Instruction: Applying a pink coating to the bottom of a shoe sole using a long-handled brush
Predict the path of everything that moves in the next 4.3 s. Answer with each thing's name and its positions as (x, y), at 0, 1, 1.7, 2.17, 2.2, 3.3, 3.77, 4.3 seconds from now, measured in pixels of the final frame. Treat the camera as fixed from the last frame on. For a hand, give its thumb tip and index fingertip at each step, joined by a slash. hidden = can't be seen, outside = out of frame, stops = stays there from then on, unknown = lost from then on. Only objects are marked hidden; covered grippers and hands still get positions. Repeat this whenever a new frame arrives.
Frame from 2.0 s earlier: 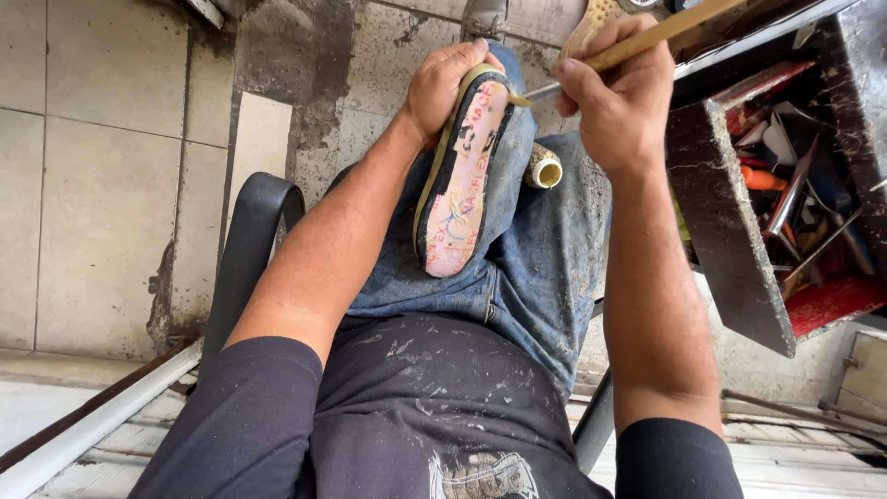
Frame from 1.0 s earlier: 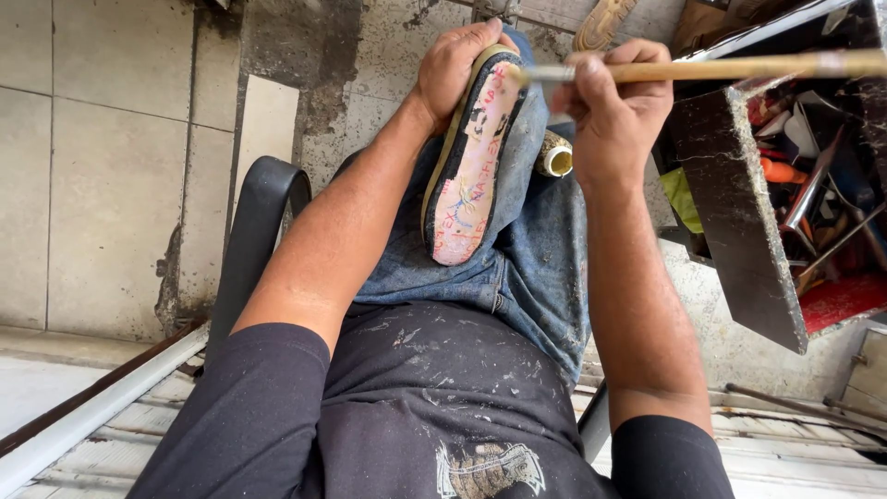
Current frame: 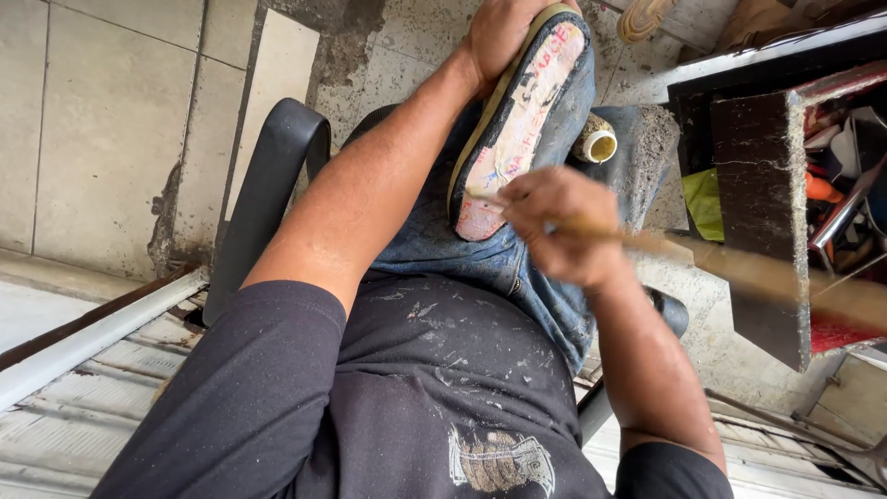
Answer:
long wooden-handled brush: (679, 251) (724, 175) (752, 168) (781, 122) (779, 107) (720, 84) (792, 90) (755, 59)
right hand: (512, 201)/(533, 212) (578, 106)/(583, 134) (596, 71)/(601, 88) (613, 59)/(623, 78) (622, 54)/(635, 73) (596, 98)/(615, 103) (653, 57)/(670, 69) (630, 60)/(656, 68)

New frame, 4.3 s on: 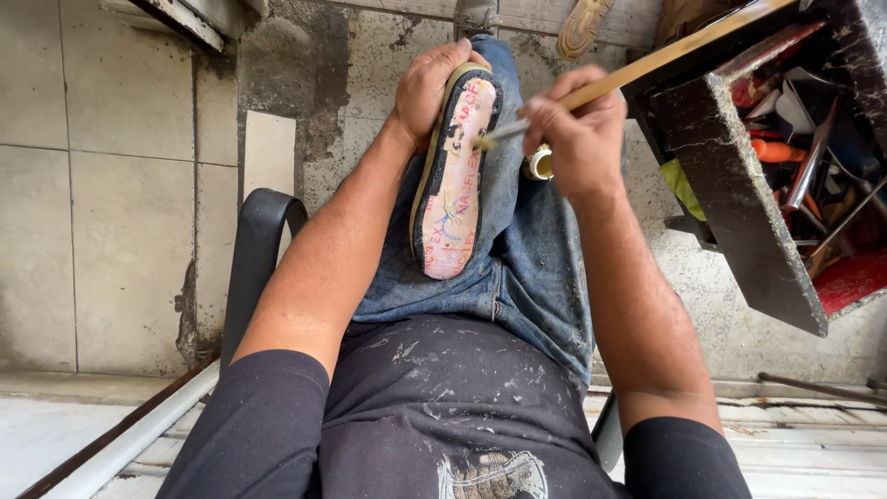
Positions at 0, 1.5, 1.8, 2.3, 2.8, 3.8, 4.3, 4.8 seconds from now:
olive green shoe with pink sole: (456, 172) (458, 169) (448, 164) (429, 148) (440, 155) stops
long wooden-handled brush: (638, 69) (654, 188) (719, 227) (587, 189) (653, 183) (579, 146) (592, 89) (632, 79)
left hand: (465, 40)/(487, 77) (465, 43)/(488, 81) (438, 55)/(456, 66) (435, 45)/(440, 85) (444, 58)/(459, 75) (438, 60)/(442, 93) (436, 52)/(451, 86) (435, 48)/(459, 80)
right hand: (534, 94)/(557, 96) (518, 140)/(531, 150) (574, 197)/(588, 203) (539, 171)/(545, 166) (644, 168)/(640, 179) (468, 150)/(484, 153) (488, 95)/(508, 94) (504, 68)/(518, 70)

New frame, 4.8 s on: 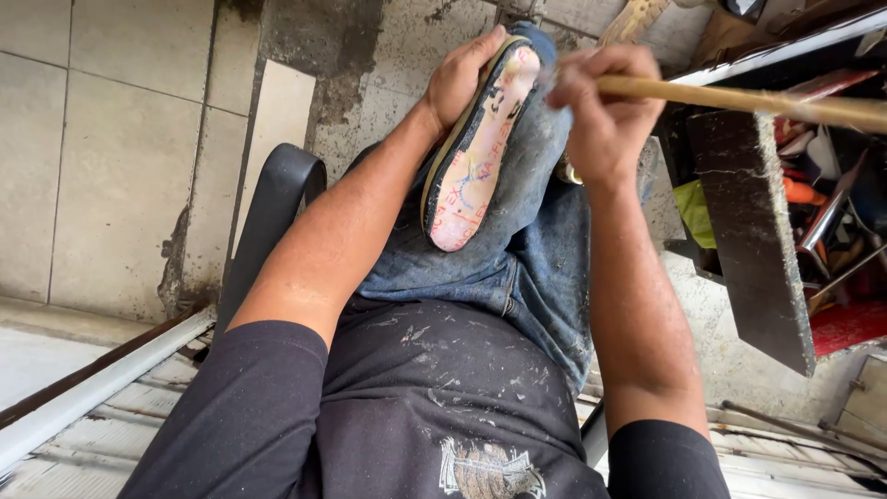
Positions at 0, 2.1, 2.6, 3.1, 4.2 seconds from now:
long wooden-handled brush: (707, 96) (611, 241) (607, 241) (633, 202) (698, 153)
right hand: (574, 62)/(590, 66) (477, 236)/(490, 243) (472, 239)/(486, 248) (510, 172)/(516, 182) (547, 77)/(559, 84)

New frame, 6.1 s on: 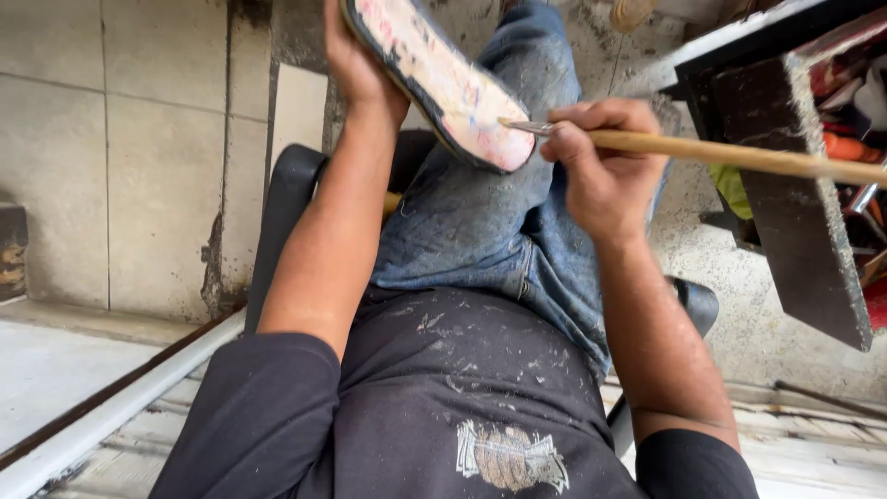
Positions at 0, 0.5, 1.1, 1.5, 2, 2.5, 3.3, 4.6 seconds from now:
olive green shoe with pink sole: (437, 80) (447, 184) (451, 201) (451, 202) (454, 209) (458, 212) (461, 212) (460, 205)
long wooden-handled brush: (700, 150) (676, 160) (701, 209) (719, 231) (730, 236) (732, 209) (722, 242) (726, 258)
left hand: outside/(381, 15) (397, 250)/(389, 173) (414, 263)/(390, 193) (414, 263)/(391, 197) (418, 268)/(396, 204) (419, 277)/(403, 210) (423, 277)/(405, 215) (419, 277)/(398, 209)
right hand: (561, 124)/(580, 125) (557, 150)/(581, 151) (572, 191)/(598, 201) (585, 181)/(610, 197) (585, 166)/(603, 180) (574, 147)/(593, 157) (576, 159)/(588, 168) (590, 190)/(605, 204)

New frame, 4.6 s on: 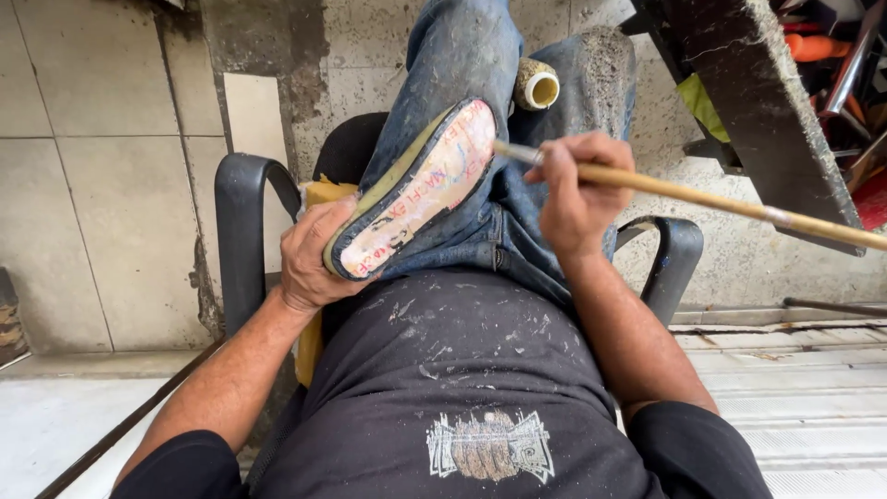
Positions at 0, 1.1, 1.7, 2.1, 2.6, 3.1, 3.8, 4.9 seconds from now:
olive green shoe with pink sole: (414, 190) (412, 193) (405, 197) (409, 191) (403, 187) (399, 190) (377, 199) (355, 177)
long wooden-handled brush: (693, 195) (675, 159) (620, 283) (663, 153) (676, 182) (636, 296) (638, 153) (641, 230)
left hand: (386, 271)/(351, 206) (388, 272)/(351, 208) (391, 266)/(353, 205) (393, 266)/(354, 202) (392, 263)/(353, 200) (390, 263)/(350, 201) (386, 255)/(345, 193) (365, 216)/(328, 161)
right hand: (543, 149)/(560, 161) (494, 137)/(510, 148) (462, 219)/(476, 223) (510, 169)/(531, 176) (519, 172)/(538, 173) (460, 191)/(471, 197) (506, 158)/(533, 166) (490, 279)/(501, 269)

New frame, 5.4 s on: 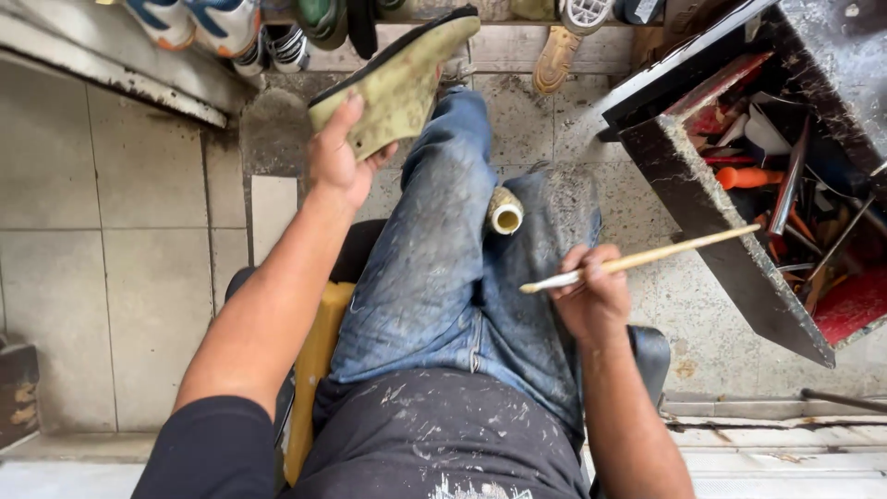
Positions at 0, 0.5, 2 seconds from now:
olive green shoe with pink sole: (396, 86) outside outside
long wooden-handled brush: (642, 258) (646, 239) outside
left hand: (363, 105)/(370, 101) outside (446, 268)/(429, 195)
right hand: (592, 274)/(589, 270) (566, 261)/(566, 257) outside

